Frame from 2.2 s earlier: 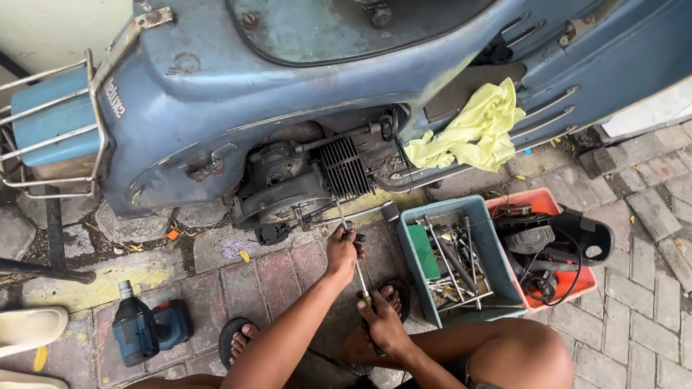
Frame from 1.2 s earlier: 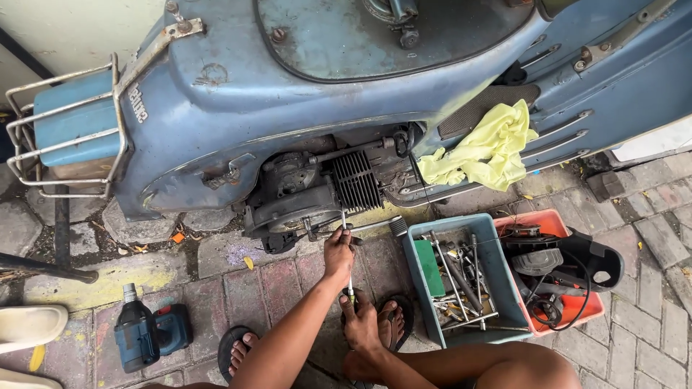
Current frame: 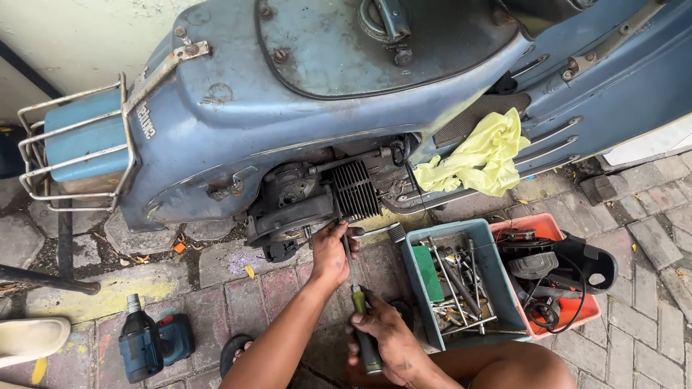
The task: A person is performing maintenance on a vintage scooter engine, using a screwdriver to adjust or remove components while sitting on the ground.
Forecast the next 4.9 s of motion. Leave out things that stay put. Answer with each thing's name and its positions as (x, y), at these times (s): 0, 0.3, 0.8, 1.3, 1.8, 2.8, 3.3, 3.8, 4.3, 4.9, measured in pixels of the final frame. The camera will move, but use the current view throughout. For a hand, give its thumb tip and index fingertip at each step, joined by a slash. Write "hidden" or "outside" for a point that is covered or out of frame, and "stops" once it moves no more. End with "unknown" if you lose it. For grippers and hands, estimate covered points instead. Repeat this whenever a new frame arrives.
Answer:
long screwdriver with green and black handle: (355, 281) (347, 275) (336, 273) (362, 272) (349, 184) (387, 115) (398, 137) (372, 170) (421, 257) (368, 321)
left hand: (344, 225)/(351, 220) (342, 213)/(348, 213) (339, 217)/(347, 215) (346, 218)/(351, 216) (311, 198)/(309, 193) (317, 217)/(299, 193) (312, 216)/(301, 199) (316, 220)/(301, 201) (312, 232)/(306, 212) (354, 257)/(366, 263)
right hand: (351, 317)/(351, 302) (344, 287)/(344, 286) (328, 292)/(332, 291) (344, 361)/(358, 287) (319, 202)/(326, 188) (358, 110)/(360, 116) (369, 131)/(371, 145) (342, 167)/(340, 163) (448, 329)/(443, 320) outside/(380, 351)

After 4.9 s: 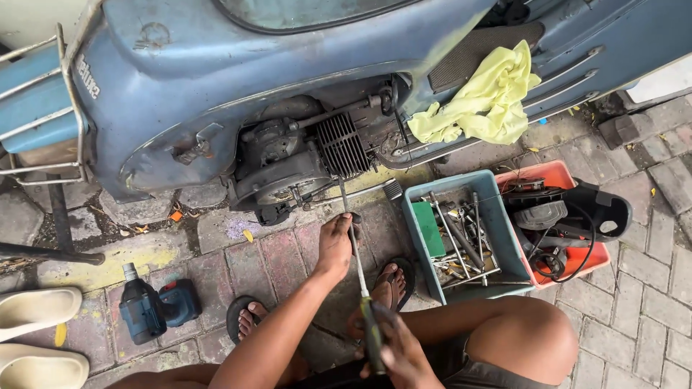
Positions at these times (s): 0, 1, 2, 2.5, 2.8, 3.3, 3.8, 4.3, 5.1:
long screwdriver with green and black handle: (361, 279) (345, 261) (360, 253) (328, 256) (347, 256) (340, 252) (326, 248) (374, 273) (339, 249)
left hand: (347, 216)/(360, 221) (338, 199)/(347, 204) (338, 192)/(348, 205) (327, 186)/(339, 196) (331, 185)/(343, 193) (327, 171)/(336, 177) (324, 171)/(334, 177) (356, 218)/(364, 225) (341, 202)/(345, 198)
right hand: (383, 351)/(373, 306) (335, 283)/(338, 288) (359, 289)/(357, 280) (314, 281)/(318, 285) (339, 284)/(336, 278) (331, 265)/(325, 258) (312, 269)/(317, 269) (378, 310)/(373, 295) (326, 272)/(328, 268)

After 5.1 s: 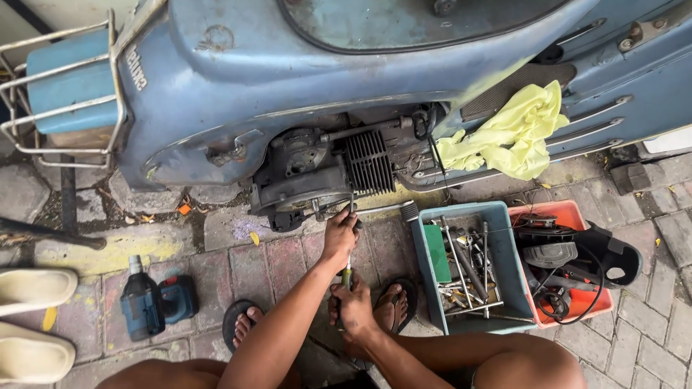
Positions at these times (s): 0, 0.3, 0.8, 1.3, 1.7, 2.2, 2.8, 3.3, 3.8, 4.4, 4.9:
long screwdriver with green and black handle: (348, 265) (367, 269) (381, 275) (359, 269) (378, 272) (349, 267) (369, 273) (352, 272) (355, 269) (356, 272) (363, 266)
left hand: (355, 217)/(359, 213) (362, 226)/(371, 221) (373, 229)/(378, 234) (358, 217)/(364, 214) (368, 222)/(375, 223) (352, 213)/(360, 215) (360, 210)/(365, 208) (354, 209)/(361, 222) (356, 209)/(365, 212) (335, 190)/(318, 162) (323, 192)/(302, 168)
right hand: (333, 288)/(335, 284) (356, 304)/(358, 294) (385, 322)/(384, 301) (344, 305)/(349, 300) (374, 314)/(378, 295) (333, 303)/(334, 297) (360, 304)/(363, 298) (339, 304)/(346, 302) (341, 310)/(346, 299) (343, 315)/(350, 299) (360, 315)/(355, 314)

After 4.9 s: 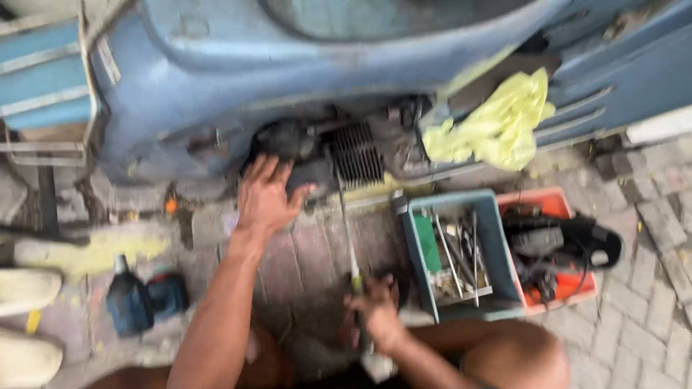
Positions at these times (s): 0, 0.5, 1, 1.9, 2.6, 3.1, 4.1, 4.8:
long screwdriver with green and black handle: (353, 259) (350, 251) (371, 280) (347, 264) (365, 277) (364, 254) (353, 256) (347, 256)
right hand: (350, 308)/(345, 307) (346, 298)/(346, 302) (366, 334)/(365, 311) (339, 283)/(332, 289) (365, 326)/(365, 297) (364, 302)/(361, 273) (322, 296)/(322, 286) (338, 298)/(335, 283)

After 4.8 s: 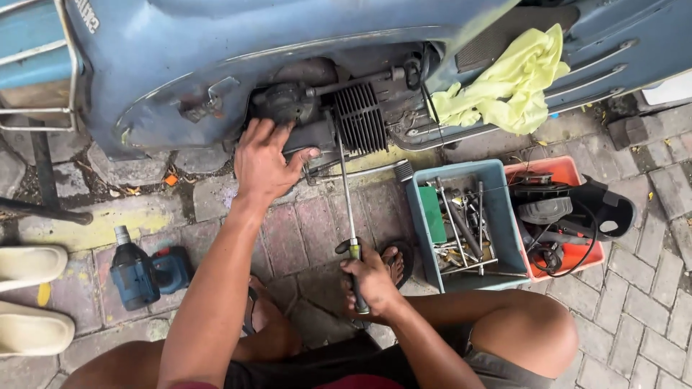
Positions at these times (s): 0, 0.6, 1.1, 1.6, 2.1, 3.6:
long screwdriver with green and black handle: (350, 224) (371, 217) (351, 221) (370, 211) (348, 230) (350, 219)
right hand: (342, 265)/(339, 251) (371, 261)/(377, 245) (340, 259)/(341, 248) (379, 249)/(375, 238) (341, 268)/(341, 259) (347, 253)/(352, 238)

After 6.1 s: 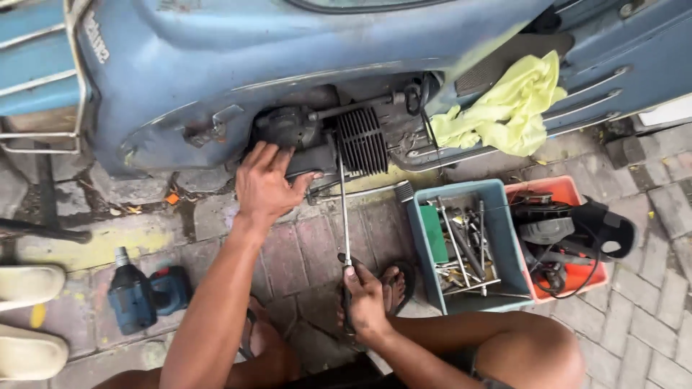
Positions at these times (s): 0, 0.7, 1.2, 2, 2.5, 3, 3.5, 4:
long screwdriver with green and black handle: (346, 240) (363, 225) (344, 220) (344, 210) (354, 216) (376, 267) (367, 225) (366, 227)
right hand: (344, 257)/(337, 249) (365, 253)/(360, 258) (345, 247)/(337, 246) (356, 252)/(355, 243) (351, 281)/(359, 252) (381, 294)/(372, 290) (361, 246)/(360, 244) (360, 245)/(362, 255)

